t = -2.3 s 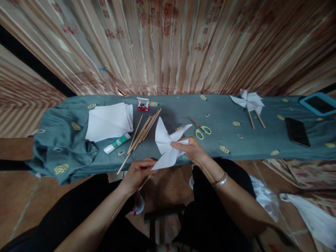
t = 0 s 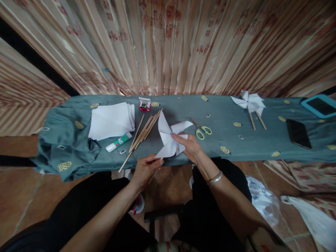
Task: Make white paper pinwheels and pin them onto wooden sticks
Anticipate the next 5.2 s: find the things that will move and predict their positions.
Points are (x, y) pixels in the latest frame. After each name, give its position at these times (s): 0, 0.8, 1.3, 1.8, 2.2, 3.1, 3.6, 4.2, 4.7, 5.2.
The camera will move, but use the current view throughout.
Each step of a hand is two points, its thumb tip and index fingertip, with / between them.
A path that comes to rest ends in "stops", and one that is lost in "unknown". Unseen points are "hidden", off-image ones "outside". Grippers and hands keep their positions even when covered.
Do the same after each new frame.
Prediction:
white paper pinwheel on a wooden stick: (172, 137) (174, 135) (173, 135) (173, 135) (175, 135) (163, 116) (162, 110) (163, 109) (166, 110) (174, 115)
left hand: (167, 161)/(165, 162) (170, 162)/(169, 164) (169, 162)/(169, 162) (169, 162)/(169, 161) (169, 160)/(169, 158) (163, 145)/(163, 142) (164, 140)/(163, 139) (164, 143)/(162, 139) (164, 145)/(161, 140) (168, 150)/(167, 146)
right hand: (171, 135)/(172, 137) (175, 133)/(176, 137) (173, 133)/(173, 136) (173, 133)/(174, 136) (180, 131)/(178, 133) (185, 128)/(179, 132) (154, 158)/(157, 160) (157, 156)/(158, 159) (184, 132)/(183, 132) (191, 122)/(193, 114)

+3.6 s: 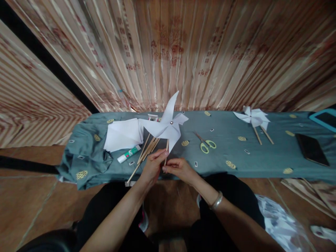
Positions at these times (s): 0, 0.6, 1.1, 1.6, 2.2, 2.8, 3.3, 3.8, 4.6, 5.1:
white paper pinwheel on a wooden stick: (169, 126) (170, 125) (172, 126) (180, 131) (178, 131) (182, 134) (182, 135) (178, 132) (183, 135) (183, 135)
left hand: (171, 152)/(170, 152) (171, 156)/(169, 151) (171, 157)/(168, 153) (174, 162)/(174, 159) (173, 161)/(173, 158) (173, 163)/(173, 161) (173, 163)/(174, 160) (171, 161)/(171, 159) (174, 164)/(175, 160) (174, 164)/(175, 161)
right hand: (161, 169)/(164, 172) (164, 167)/(165, 171) (189, 146)/(188, 146) (195, 136)/(197, 129) (184, 148)/(182, 145) (211, 135)/(212, 130) (199, 142)/(200, 135) (187, 151)/(187, 145) (200, 142)/(203, 131) (196, 144)/(196, 137)

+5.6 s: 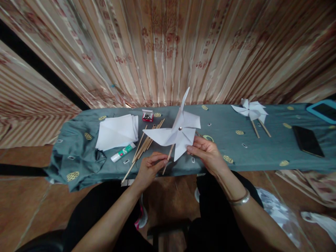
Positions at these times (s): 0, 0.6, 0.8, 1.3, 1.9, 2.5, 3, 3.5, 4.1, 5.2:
white paper pinwheel on a wooden stick: (178, 132) (176, 129) (178, 131) (177, 130) (175, 128) (178, 131) (176, 130) (170, 126) (181, 118) (246, 110)
left hand: (169, 161)/(170, 158) (168, 161)/(170, 158) (170, 162)/(171, 159) (169, 162)/(171, 159) (168, 160)/(169, 158) (169, 163)/(170, 159) (168, 160)/(170, 158) (171, 159)/(171, 156) (171, 159)/(170, 151) (165, 166)/(167, 163)
right hand: (185, 148)/(184, 141) (197, 143)/(197, 144) (196, 140)/(196, 133) (184, 149)/(183, 142) (201, 150)/(196, 150) (200, 139)/(203, 127) (184, 150)/(184, 144) (168, 165)/(171, 164) (181, 153)/(182, 156) (248, 129)/(254, 130)

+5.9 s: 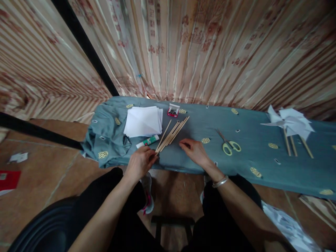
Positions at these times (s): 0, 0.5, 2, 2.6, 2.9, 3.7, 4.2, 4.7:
square sheet of white paper: (142, 121) (142, 121) (142, 121) (141, 122) (162, 118) (201, 151) (197, 149) (200, 149)
left hand: (156, 156)/(155, 157) (156, 154)/(157, 156) (189, 187)/(185, 188) unknown
right hand: (180, 144)/(177, 145) (181, 144)/(179, 146) (137, 135)/(140, 136) (141, 132)/(144, 134) (167, 119)/(168, 121) (212, 157)/(209, 154) (207, 148)/(205, 145) (211, 150)/(210, 154)

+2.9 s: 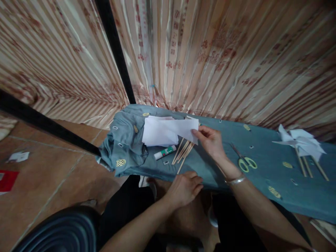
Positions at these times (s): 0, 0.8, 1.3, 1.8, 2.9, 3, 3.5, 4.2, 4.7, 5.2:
square sheet of white paper: (183, 130) (221, 165) (216, 162) (221, 164) (213, 163) (214, 164) (214, 163) (217, 164) stops
left hand: (202, 187)/(202, 186) (206, 170)/(210, 161) (203, 165)/(203, 157) (213, 171)/(211, 162) unknown
right hand: (192, 131)/(191, 133) (234, 173)/(228, 168) (227, 162)/(223, 159) (233, 165)/(230, 169) (225, 160)/(224, 161) (225, 160)/(223, 161) (225, 161)/(224, 159) (232, 172)/(234, 159) (245, 175)/(238, 164) (233, 173)/(231, 170)

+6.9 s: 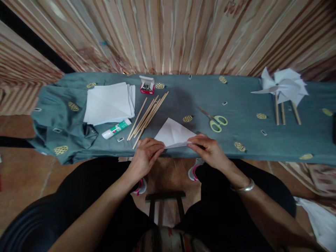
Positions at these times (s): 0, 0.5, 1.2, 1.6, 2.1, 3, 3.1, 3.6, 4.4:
square sheet of white paper: (173, 135) (171, 135) (167, 133) (167, 133) (166, 133) (168, 132) (169, 133) (169, 134) (166, 134)
left hand: (163, 150)/(166, 149) (160, 141)/(158, 146) (175, 155)/(178, 139) unknown
right hand: (188, 146)/(186, 146) (184, 134)/(185, 136) (179, 130)/(181, 131) (179, 129)/(180, 130) (179, 129)/(180, 131) (180, 137)/(185, 120) (185, 136)/(191, 120) (200, 132)/(195, 123) (183, 131)/(180, 131)

